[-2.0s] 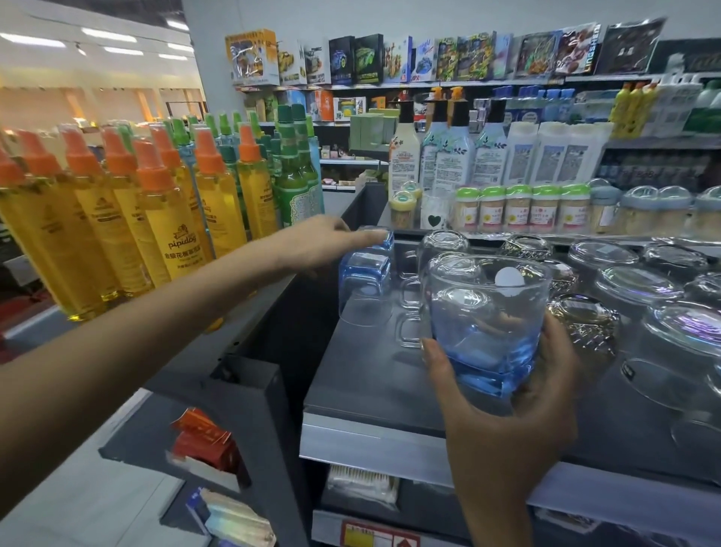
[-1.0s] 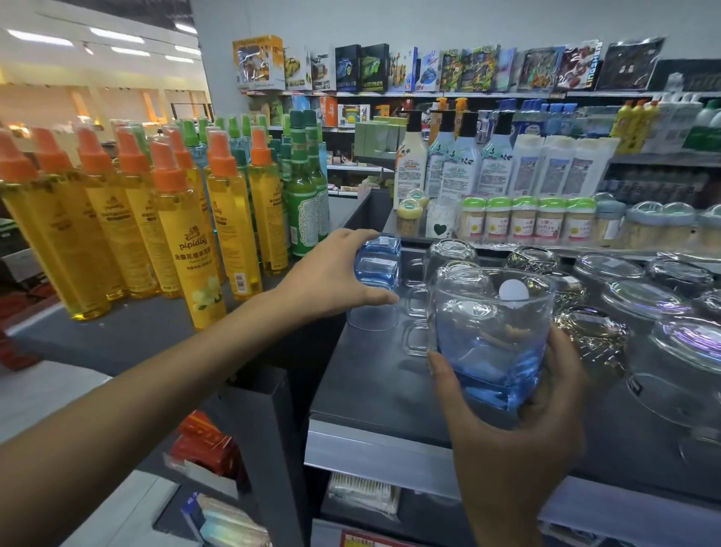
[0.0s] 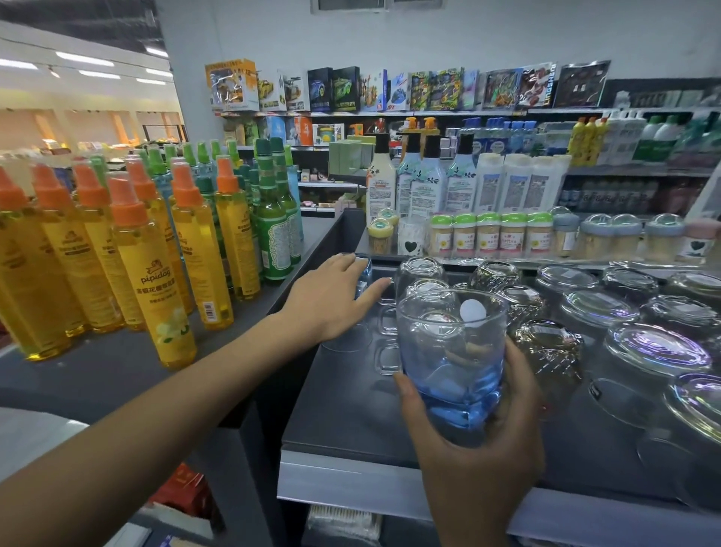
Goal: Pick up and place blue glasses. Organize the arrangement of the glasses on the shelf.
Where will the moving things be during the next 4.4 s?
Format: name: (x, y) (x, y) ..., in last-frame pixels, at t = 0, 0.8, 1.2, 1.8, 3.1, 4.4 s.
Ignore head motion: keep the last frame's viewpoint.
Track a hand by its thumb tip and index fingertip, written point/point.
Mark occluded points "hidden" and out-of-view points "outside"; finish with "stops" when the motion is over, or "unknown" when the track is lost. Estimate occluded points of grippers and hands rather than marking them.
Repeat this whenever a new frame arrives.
blue square glass: (453, 355) (443, 344) (344, 311) (337, 343) stops
left hand: (384, 280)/(364, 257) (308, 238)/(314, 227) (312, 354)/(309, 253) (332, 392)/(317, 322) (330, 356)/(321, 302) (416, 413)/(416, 361)
right hand: (398, 383)/(494, 337) (399, 381)/(489, 325) (342, 376)/(367, 268) (343, 371)/(326, 294) (345, 351)/(352, 306) (489, 402)/(496, 337)

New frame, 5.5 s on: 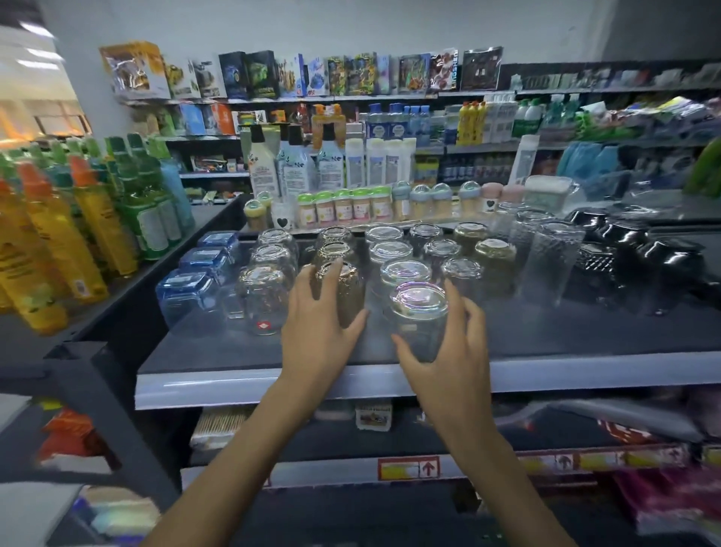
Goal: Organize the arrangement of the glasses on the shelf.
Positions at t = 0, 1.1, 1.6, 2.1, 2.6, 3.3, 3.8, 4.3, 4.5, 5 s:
left hand: (364, 309)/(339, 260) (389, 289)/(385, 271) (395, 280)/(386, 265) (387, 284)/(380, 266) (422, 315)/(393, 286) (411, 324)/(385, 291) (426, 329)/(410, 298) (512, 296)/(476, 266) (501, 298)/(469, 269) (503, 308)/(468, 266)
right hand: (398, 338)/(448, 282) (447, 293)/(443, 275) (440, 265)/(450, 306) (435, 271)/(442, 306) (434, 308)/(442, 279) (419, 319)/(437, 281) (470, 318)/(480, 286) (487, 306)/(486, 265) (487, 309)/(485, 266) (451, 243)/(440, 231)

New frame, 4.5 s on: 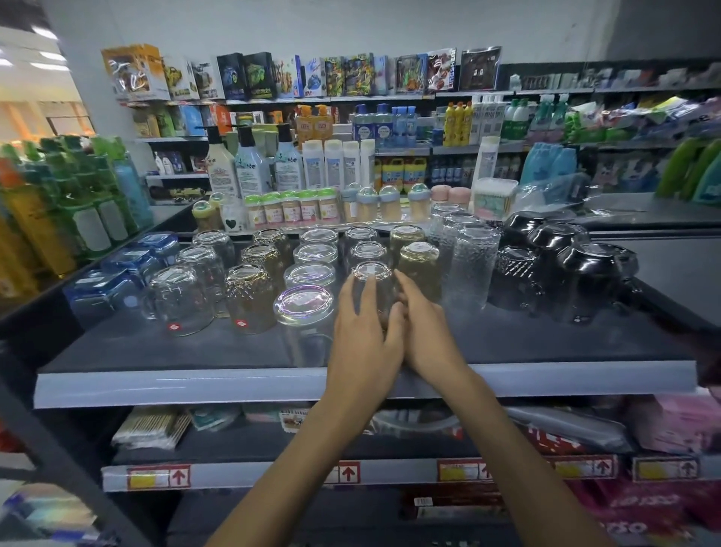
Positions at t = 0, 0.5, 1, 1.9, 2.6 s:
left hand: (394, 303)/(372, 273) (397, 313)/(368, 270) (394, 316)/(367, 272) (399, 328)/(389, 278) (454, 296)/(450, 258)
right hand: (394, 314)/(398, 270) (366, 246)/(361, 234) (359, 257)/(359, 245) (442, 289)/(429, 263) (481, 298)/(478, 267)

